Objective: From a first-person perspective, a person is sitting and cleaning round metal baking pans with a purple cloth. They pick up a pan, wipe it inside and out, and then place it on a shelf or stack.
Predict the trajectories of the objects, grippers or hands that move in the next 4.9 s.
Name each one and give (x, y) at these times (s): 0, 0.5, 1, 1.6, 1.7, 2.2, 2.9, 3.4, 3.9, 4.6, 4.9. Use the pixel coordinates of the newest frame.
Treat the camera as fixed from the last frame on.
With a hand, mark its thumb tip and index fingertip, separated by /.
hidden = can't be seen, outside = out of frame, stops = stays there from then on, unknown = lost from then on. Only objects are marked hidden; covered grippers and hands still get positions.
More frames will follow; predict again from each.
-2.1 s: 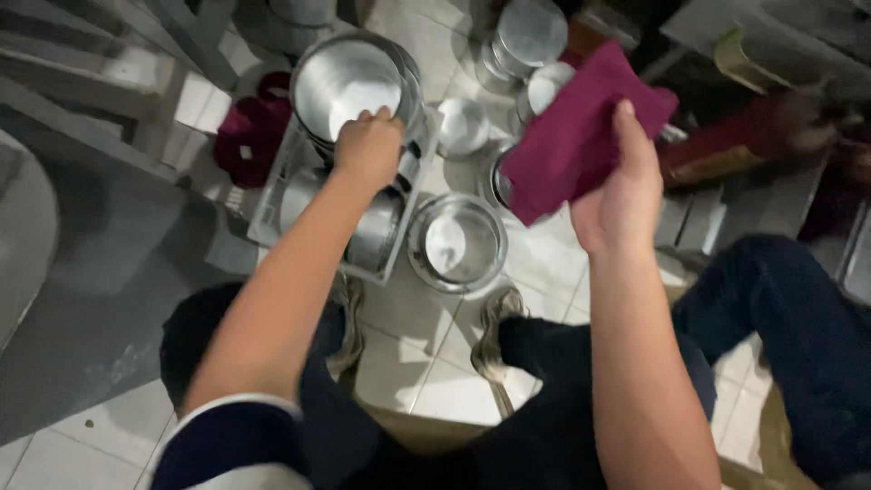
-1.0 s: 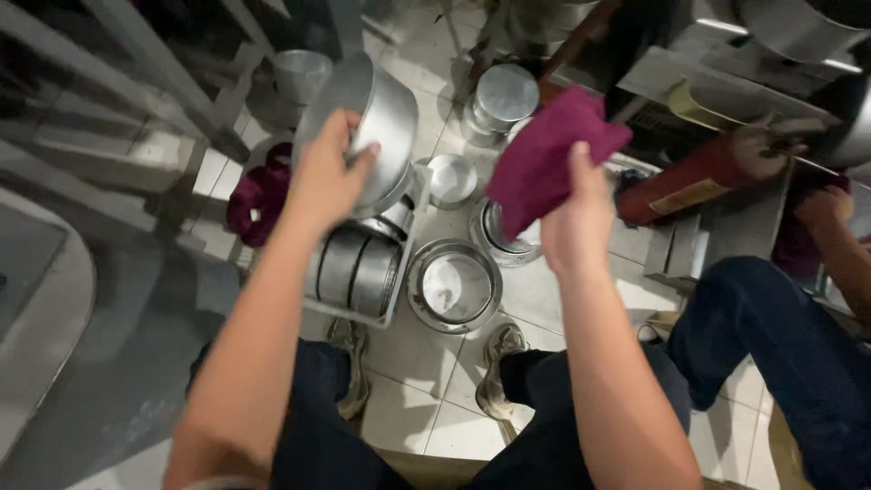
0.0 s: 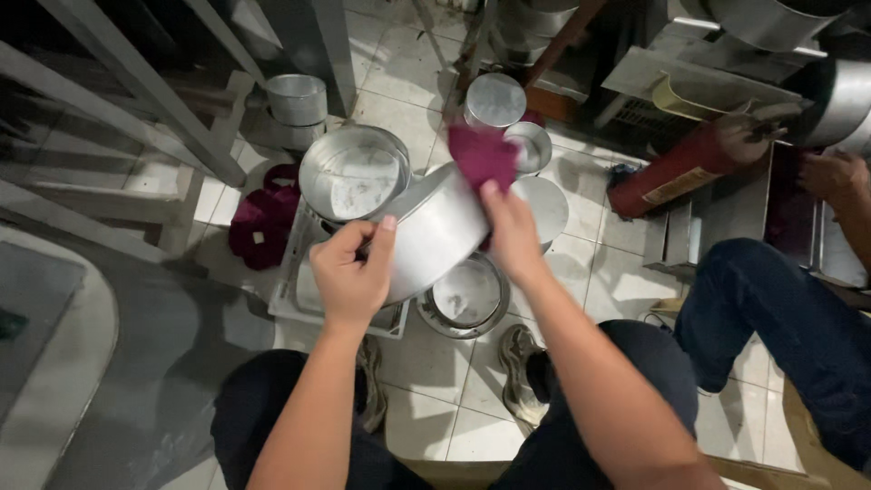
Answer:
round metal baking pan: (433, 231) (453, 242) (457, 243) (440, 248) (442, 250) (455, 248) (441, 254) (476, 281) (447, 247) (449, 228) (441, 220)
purple cloth: (483, 157) (513, 185) (518, 182) (478, 194) (462, 215) (508, 195) (508, 192) (508, 213) (498, 192) (451, 251) (473, 228)
left hand: (387, 222)/(388, 250) (415, 224)/(405, 254) (410, 226)/(402, 256) (424, 212)/(418, 239) (417, 218)/(412, 242) (424, 218)/(415, 252) (354, 229)/(350, 247) (453, 254)/(422, 283) (399, 221)/(396, 275) (398, 229)/(413, 249) (360, 214)/(378, 211)
right hand: (487, 186)/(479, 184) (506, 191)/(507, 189) (517, 212)/(503, 215) (485, 233)/(502, 200) (452, 268)/(438, 220) (531, 242)/(515, 210) (515, 204)/(488, 206) (509, 206)/(503, 234) (495, 221)/(496, 193) (424, 321)/(400, 275) (457, 283)/(442, 240)

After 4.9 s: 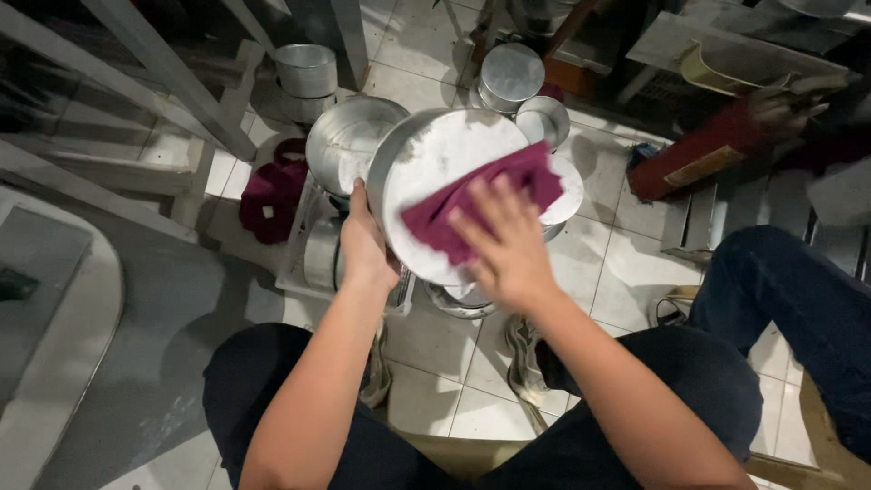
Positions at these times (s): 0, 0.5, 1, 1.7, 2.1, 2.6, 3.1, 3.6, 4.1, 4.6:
round metal baking pan: (446, 193) (436, 180) (445, 191) (451, 198) (452, 203) (466, 216) (476, 216) (525, 192) (486, 231) (494, 211)
purple cloth: (479, 201) (457, 224) (479, 196) (502, 197) (513, 194) (521, 195) (531, 221) (565, 225) (494, 197) (542, 236)
left hand: (362, 185)/(382, 183) (346, 162)/(362, 192) (376, 198)/(410, 200) (379, 189)/(419, 198) (381, 185)/(422, 200) (398, 191)/(430, 208) (400, 199)/(435, 206) (420, 212)/(445, 212) (426, 203)/(438, 249) (414, 194)/(431, 200)
right hand: (461, 258)/(446, 214) (447, 310)/(432, 239) (473, 255)/(458, 193) (491, 212)/(507, 159) (498, 208)/(520, 155) (527, 189)/(554, 135) (568, 159)/(570, 155) (616, 182)/(589, 180) (490, 269)/(473, 218) (592, 171)/(569, 188)

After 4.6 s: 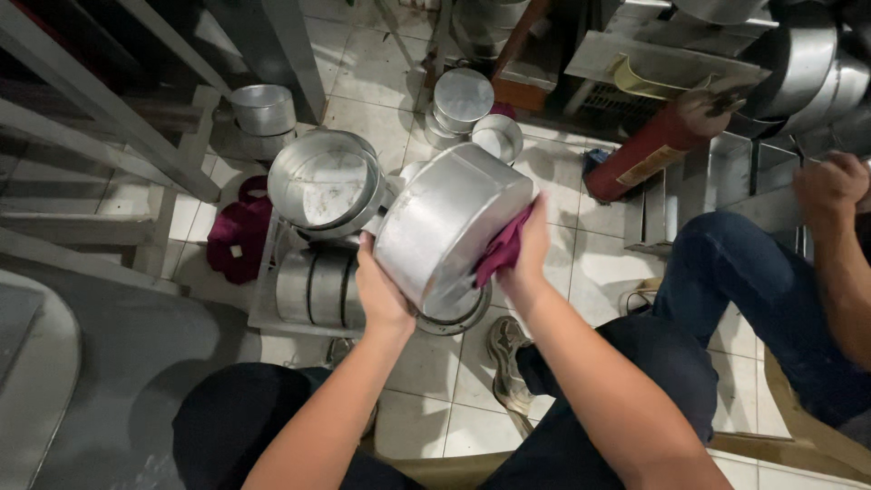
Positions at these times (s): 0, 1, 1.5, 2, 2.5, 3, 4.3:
round metal baking pan: (453, 229) (439, 228) (447, 192) (416, 200) (411, 216) (414, 210) (436, 211)
purple cloth: (504, 248) (538, 260) (523, 246) (436, 268) (411, 292) (405, 271) (411, 272)
left hand: (372, 220)/(392, 224) (354, 227)/(387, 219) (346, 209)/(367, 216) (373, 214)/(335, 191) (367, 203)/(342, 177) (366, 203)/(338, 168) (381, 217)/(355, 196)
right hand: (540, 183)/(525, 201) (497, 183)/(466, 177) (550, 173)/(523, 195) (431, 274)/(460, 266) (415, 331)/(401, 281) (419, 287)/(412, 272) (432, 289)/(416, 275)

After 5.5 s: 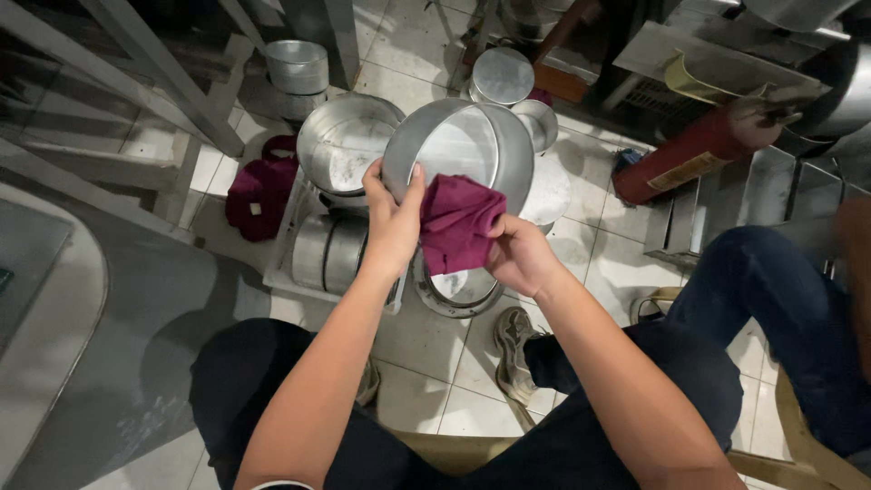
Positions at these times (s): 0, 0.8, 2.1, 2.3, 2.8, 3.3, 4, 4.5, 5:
round metal baking pan: (459, 163) (471, 184) (454, 170) (465, 173) (460, 171) (526, 213) (516, 217) (518, 220) (492, 191)
purple cloth: (459, 223) (489, 227) (495, 213) (484, 212) (509, 199) (532, 193) (552, 184) (549, 186) (514, 171)
left hand: (421, 161)/(383, 160) (442, 180)/(403, 169) (443, 185)/(389, 163) (445, 185)/(396, 166) (447, 192)/(391, 172) (495, 222)/(450, 187) (478, 209)/(438, 176) (480, 214)/(441, 181) (460, 189)/(411, 156)
right hand: (490, 234)/(481, 222) (477, 203)/(486, 208) (514, 198)/(508, 201) (503, 212)/(495, 201) (534, 183)/(527, 178) (494, 219)/(489, 204) (505, 205)/(493, 172) (506, 200)/(489, 168) (506, 213)/(496, 166)

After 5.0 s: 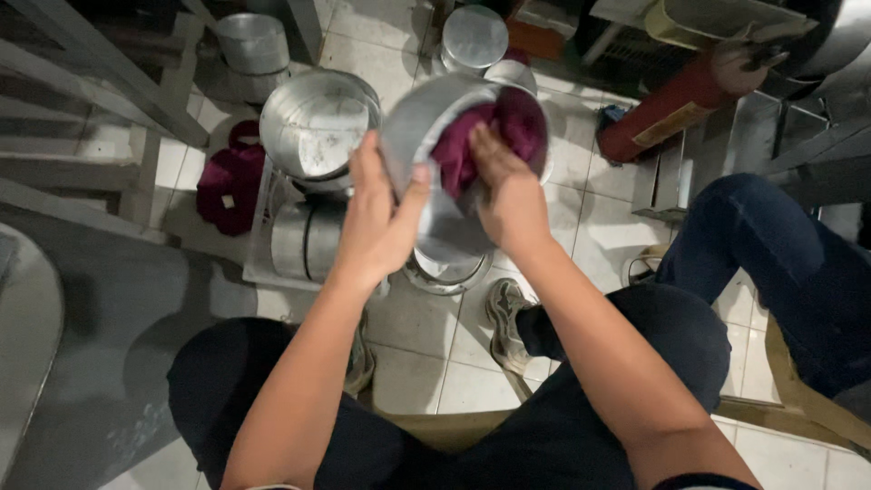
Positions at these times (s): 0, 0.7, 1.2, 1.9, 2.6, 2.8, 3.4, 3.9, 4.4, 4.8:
round metal baking pan: (463, 163) (494, 197) (472, 198) (477, 179) (475, 189) (452, 181) (428, 152) (444, 141) (492, 155) (447, 146)
purple cloth: (487, 139) (504, 154) (485, 155) (490, 150) (453, 201) (461, 216) (429, 215) (461, 188) (525, 175) (434, 222)
left hand: (426, 164)/(373, 132) (453, 183)/(413, 151) (425, 168)/(391, 145) (443, 174)/(397, 139) (434, 180)/(396, 151) (415, 170)/(377, 137) (401, 162)/(348, 121) (425, 172)/(365, 111) (481, 217)/(428, 139) (394, 165)/(353, 106)
right hand: (483, 185)/(468, 135) (456, 178)/(446, 151) (483, 175)/(465, 145) (488, 171)/(478, 130) (436, 240)/(412, 240) (470, 241)/(447, 232) (428, 241)/(395, 233) (441, 232)/(419, 217) (526, 138)/(531, 129) (438, 239)/(420, 234)

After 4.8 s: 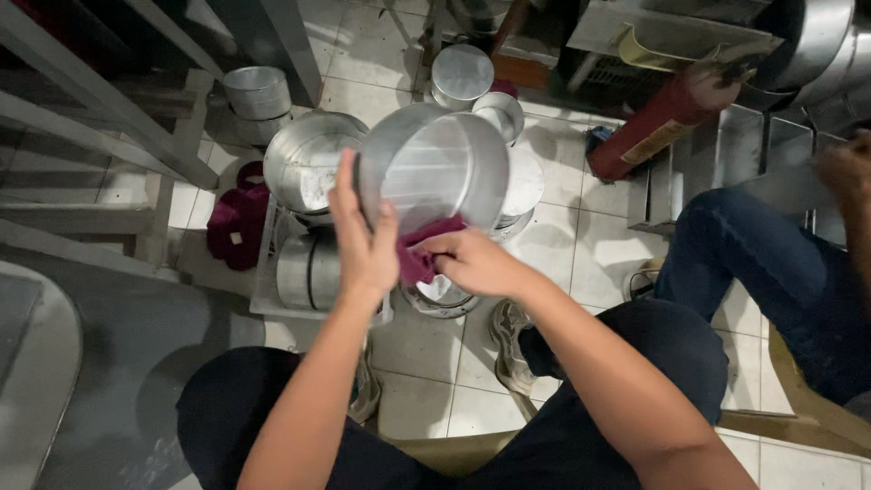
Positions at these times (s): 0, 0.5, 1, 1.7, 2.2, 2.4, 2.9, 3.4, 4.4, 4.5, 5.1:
round metal baking pan: (433, 177) (424, 208) (454, 252) (424, 237) (426, 232) (440, 217) (448, 198) (440, 233) (436, 198) (417, 190) (406, 177)
purple cloth: (427, 248) (434, 259) (508, 169) (435, 206) (419, 181) (490, 167) (503, 255) (451, 167) (418, 249) (413, 252) (411, 235)
left hand: (382, 197)/(344, 148) (353, 172)/(337, 167) (437, 227)/(402, 251) (403, 203)/(401, 228) (394, 201)/(391, 238) (377, 200)/(378, 247) (333, 184)/(356, 216) (415, 207)/(394, 238) (348, 202)/(373, 216) (328, 195)/(354, 206) (316, 193)/(346, 203)
right hand: (432, 264)/(415, 260) (432, 276)/(440, 275) (546, 165)/(528, 174) (423, 251)/(421, 228) (448, 210)/(433, 189) (503, 158)/(483, 162) (522, 167)/(505, 173) (481, 177)/(464, 176) (403, 291)/(376, 270) (404, 289)/(380, 266) (404, 296)/(386, 244)

